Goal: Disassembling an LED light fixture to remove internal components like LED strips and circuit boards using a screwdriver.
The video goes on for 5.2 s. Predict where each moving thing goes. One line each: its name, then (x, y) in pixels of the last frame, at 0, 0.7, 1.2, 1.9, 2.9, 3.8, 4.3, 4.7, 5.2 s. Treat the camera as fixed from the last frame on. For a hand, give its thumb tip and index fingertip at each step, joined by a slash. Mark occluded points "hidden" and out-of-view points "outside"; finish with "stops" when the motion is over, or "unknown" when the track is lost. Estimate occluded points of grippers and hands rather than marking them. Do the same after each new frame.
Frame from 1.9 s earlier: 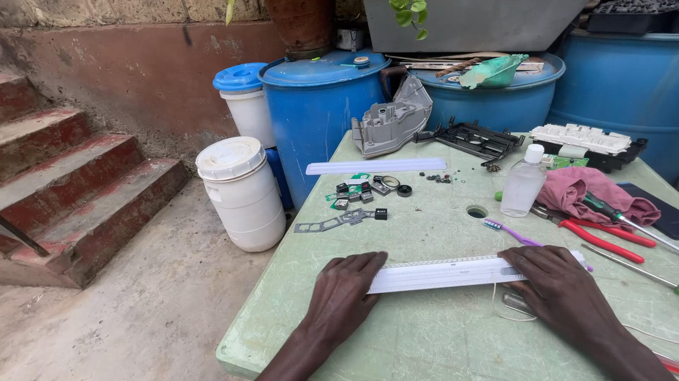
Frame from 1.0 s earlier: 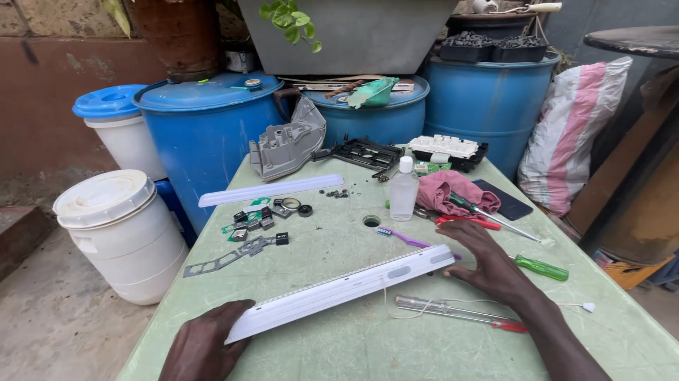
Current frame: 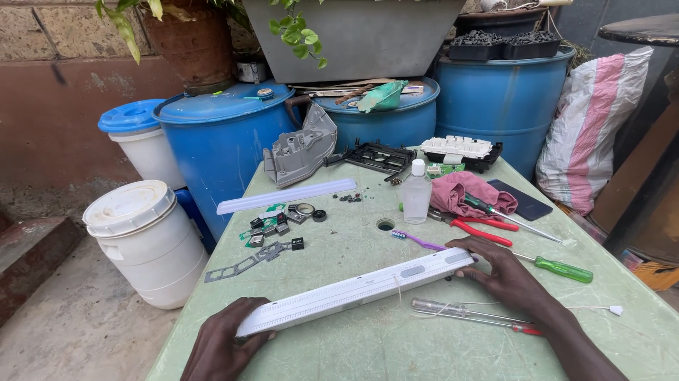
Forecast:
long white LED light fixture: (359, 289) (354, 291) (354, 292) (357, 288) (359, 285) (363, 290) (368, 291) (366, 301) (374, 307)
white pull cord with knob: (614, 309) (614, 309) (614, 309) (614, 309) (515, 266) (511, 299) (407, 195) (373, 248) (402, 257)
left hand: (276, 334)/(272, 302) (268, 321)/(262, 309) (269, 320)/(266, 292) (371, 295)/(352, 281) (375, 287)/(356, 276) (373, 281)/(360, 278) (371, 280)/(360, 275) (367, 278)/(360, 269) (386, 264)/(377, 254)
right hand: (456, 273)/(445, 245) (454, 260)/(444, 238) (449, 263)/(438, 247) (449, 265)/(441, 240) (515, 262)/(511, 269) (497, 234)/(478, 226) (402, 162)/(382, 159) (354, 204)/(338, 204) (414, 226)/(394, 215)

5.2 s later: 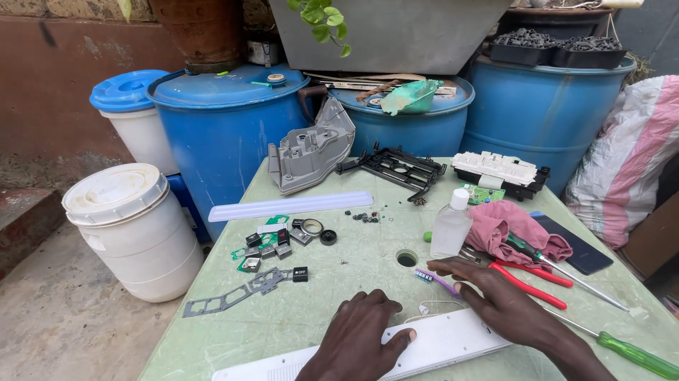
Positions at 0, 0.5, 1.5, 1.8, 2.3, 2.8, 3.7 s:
long white LED light fixture: (382, 355) (401, 348) stops
left hand: (412, 335)/(399, 313) (381, 256)/(379, 259) (374, 202)/(384, 205) (370, 206)/(381, 207) (367, 197)/(381, 200) (362, 170)/(368, 167) (416, 292)/(416, 266)
right hand: (454, 287)/(427, 265) (516, 275)/(498, 270) (504, 306)/(490, 280) (501, 319)/(492, 284) (502, 324)/(492, 289) (502, 325)/(491, 287) (556, 272)/(542, 253)

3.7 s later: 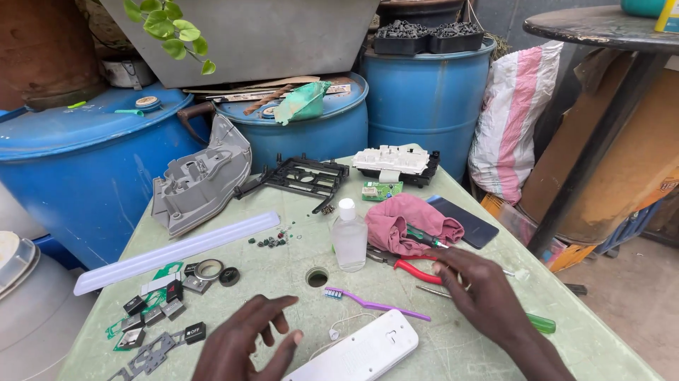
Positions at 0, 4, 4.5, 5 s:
long white LED light fixture: (345, 360) (355, 372) outside outside
left hand: (300, 333)/(300, 301) outside unknown
right hand: (436, 269)/(424, 250) (416, 227)/(423, 184) (461, 251)/(461, 219) (388, 327)/(387, 324)

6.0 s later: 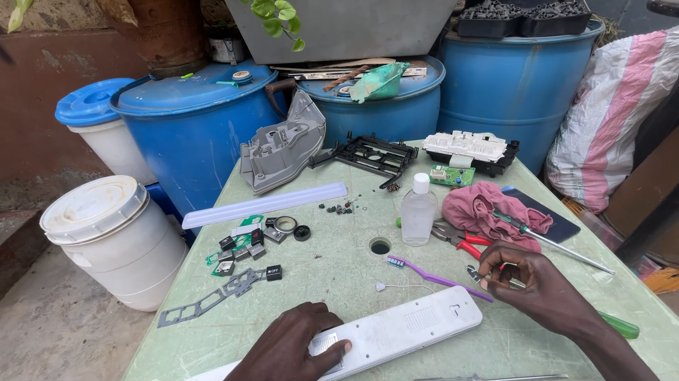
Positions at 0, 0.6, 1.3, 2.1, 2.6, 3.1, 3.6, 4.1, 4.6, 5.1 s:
long white LED light fixture: (348, 345) (343, 344) (340, 359) (344, 363) (349, 361) (346, 355) (347, 355) (342, 348) (340, 349) (354, 344)
small metal mounting bracket: (475, 275) (464, 295) (469, 316) (507, 321) hidden hidden hidden (514, 340) (514, 340) hidden
left hand: (350, 346)/(345, 334) (351, 342)/(356, 318) (365, 375)/(361, 329) outside/(360, 331) outside/(357, 350) outside/(361, 336) (371, 372)/(349, 354) outside/(316, 335) outside/(259, 366) outside/(262, 357)
right hand: (484, 282)/(478, 281) (469, 300)/(470, 301) (480, 330)/(480, 327) (513, 328)/(513, 318) (459, 354)/(442, 315) (459, 349)/(439, 314) (442, 361)/(423, 307) (374, 357)/(364, 318) (374, 351)/(363, 314) (442, 338)/(422, 284)

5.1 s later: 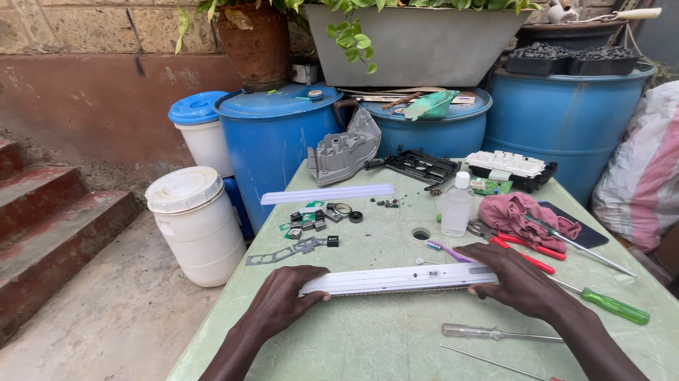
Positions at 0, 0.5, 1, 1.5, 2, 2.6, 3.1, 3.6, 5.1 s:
long white LED light fixture: (398, 279) (393, 283) (378, 290) (379, 290) (379, 291) (381, 293) (378, 295) (379, 297) (387, 313)
left hand: (331, 295)/(331, 274) (331, 298)/(330, 276) (330, 315)/(329, 292) (334, 312)/(329, 299) (372, 285)/(370, 265) (422, 263)/(415, 238) (423, 264)/(414, 245) (445, 296)/(417, 281) (433, 312)/(415, 295)
right hand: (468, 291)/(455, 248) (490, 288)/(479, 260) (489, 303)/(480, 276) (487, 300)/(483, 284) (487, 297)/(483, 285) (507, 285)/(488, 271) (505, 269)/(497, 270) (484, 283)/(498, 292) (504, 310)/(490, 282)

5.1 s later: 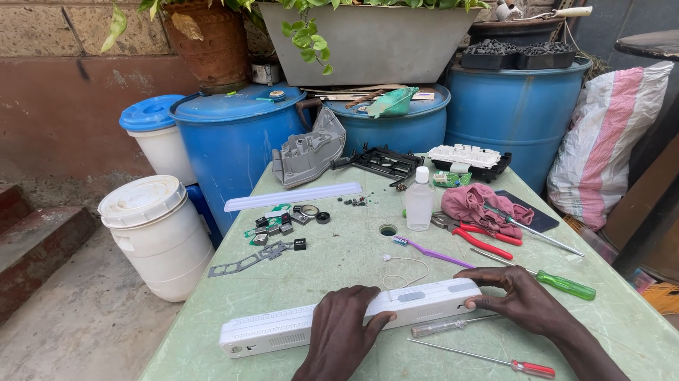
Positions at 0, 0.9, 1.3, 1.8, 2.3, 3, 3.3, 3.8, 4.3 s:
long white LED light fixture: (355, 315) (368, 312) (369, 311) (361, 310) (352, 301) (343, 303) (343, 303) (348, 299) (348, 299)
small metal mounting bracket: hidden hidden hidden hidden hidden (445, 270) (491, 269) (488, 264) (478, 242)
left hand: (396, 313)/(379, 297) (393, 313)/(372, 310) (261, 341)/(259, 315) (242, 322)/(246, 319) (246, 305)/(253, 317) (246, 303)/(251, 303) (244, 303)/(249, 300) (248, 281)/(245, 266) (419, 253)/(427, 242)
right hand: (464, 304)/(451, 277) (458, 302)/(444, 279) (460, 300)/(445, 281) (451, 290)/(439, 276) (437, 272)/(429, 275) (431, 264)/(430, 269) (483, 216)/(459, 229) (484, 269)/(484, 265) (478, 247)/(474, 246)

